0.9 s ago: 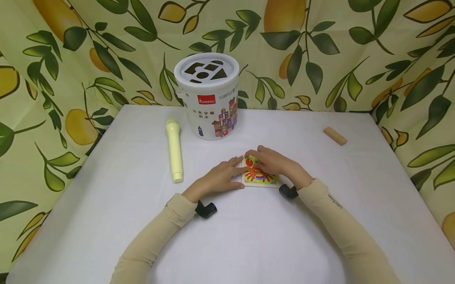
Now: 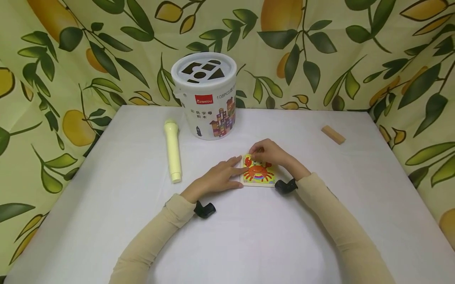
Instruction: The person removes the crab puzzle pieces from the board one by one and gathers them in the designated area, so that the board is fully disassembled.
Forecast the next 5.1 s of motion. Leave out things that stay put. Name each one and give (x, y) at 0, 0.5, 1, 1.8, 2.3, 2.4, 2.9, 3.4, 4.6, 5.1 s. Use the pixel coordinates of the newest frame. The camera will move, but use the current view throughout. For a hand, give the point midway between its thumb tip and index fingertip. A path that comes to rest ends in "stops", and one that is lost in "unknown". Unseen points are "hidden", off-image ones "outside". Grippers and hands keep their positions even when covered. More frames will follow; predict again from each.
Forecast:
puzzle piece with crab claw: (249, 160) (273, 153) (284, 157) hidden hidden hidden hidden hidden (284, 157) (284, 157)
puzzle piece with crab eyes: (260, 163) (260, 163) (260, 163) (260, 163) (257, 159) (257, 159) (257, 158) (261, 155) (297, 155) (298, 156)
right hand: (252, 157) (278, 148) (290, 152) (260, 157) (255, 160) (255, 160) (259, 155) (265, 149) (298, 149) (269, 161)

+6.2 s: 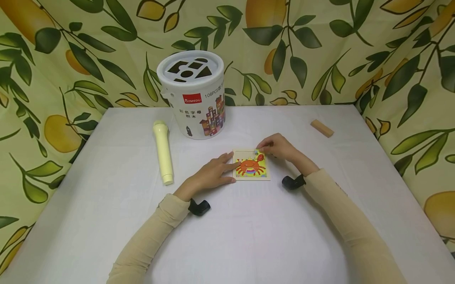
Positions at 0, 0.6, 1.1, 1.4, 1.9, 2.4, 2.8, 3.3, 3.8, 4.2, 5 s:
puzzle piece with round red claw: (259, 155) (278, 151) (304, 152) stops
puzzle piece with crab side and arm: (242, 164) (242, 164) (242, 164) (242, 164) (242, 164) (242, 164) (240, 165) (242, 164) (257, 147) (278, 163) (279, 164)
right hand: (262, 149) (282, 144) (308, 146) (307, 146) (259, 153) (243, 166) (243, 167) (243, 161) (260, 145) (282, 158) (281, 159)

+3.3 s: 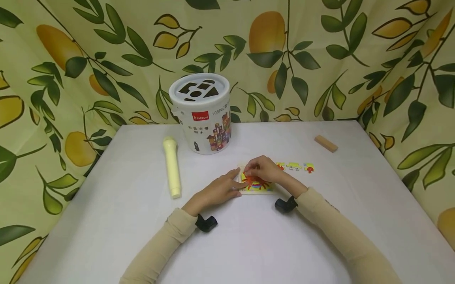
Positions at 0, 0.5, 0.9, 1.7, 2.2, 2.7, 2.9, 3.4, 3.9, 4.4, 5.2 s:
puzzle piece with crab side and arm: (247, 176) (261, 160) (282, 176) (283, 177) hidden hidden hidden hidden (283, 178) stops
puzzle piece with orange crab body: (256, 180) (256, 180) (256, 180) (256, 180) (256, 180) (255, 175) (256, 174) (256, 174) (259, 171) (295, 175) (297, 178)
right hand: (248, 173) (264, 157) (286, 171) (285, 171) (258, 172) (257, 174) (257, 174) (258, 169) (264, 166) (300, 168) (302, 170)

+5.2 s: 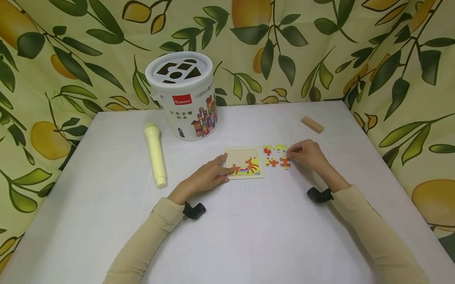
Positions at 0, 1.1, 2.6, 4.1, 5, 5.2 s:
puzzle piece with crab side and arm: (254, 162) (252, 162) (301, 161) stops
right hand: (290, 154) (252, 163) (307, 157) (236, 172) (235, 170) (236, 167)

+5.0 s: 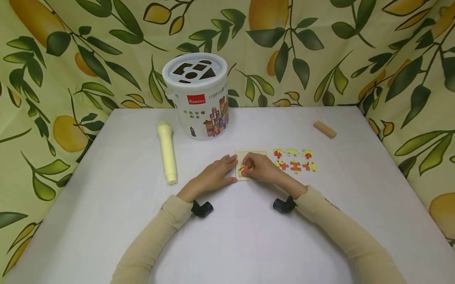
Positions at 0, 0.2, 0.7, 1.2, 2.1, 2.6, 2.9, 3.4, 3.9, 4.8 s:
puzzle corner piece with crab legs: (243, 171) (243, 171) (267, 167) (282, 178) hidden hidden hidden hidden (282, 180) (282, 180)
puzzle piece with purple striped belly: (253, 172) (253, 172) (253, 172) (253, 172) (253, 172) (253, 171) (253, 171) (252, 172) (281, 171) (298, 181)
right hand: (245, 171) (246, 168) (272, 163) (288, 174) (253, 174) (253, 172) (254, 173) (255, 171) (287, 167) (283, 165)

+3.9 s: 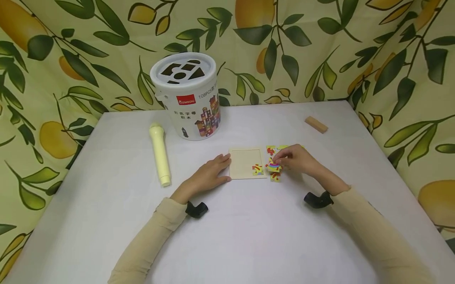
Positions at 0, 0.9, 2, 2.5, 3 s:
puzzle piece with purple striped belly: (274, 168) (291, 178) stops
puzzle corner piece with legs and blue mark: (258, 170) (258, 170) (258, 169) (283, 166) (308, 176)
right hand: (279, 163) (276, 162) (259, 164) (288, 160) (312, 170)

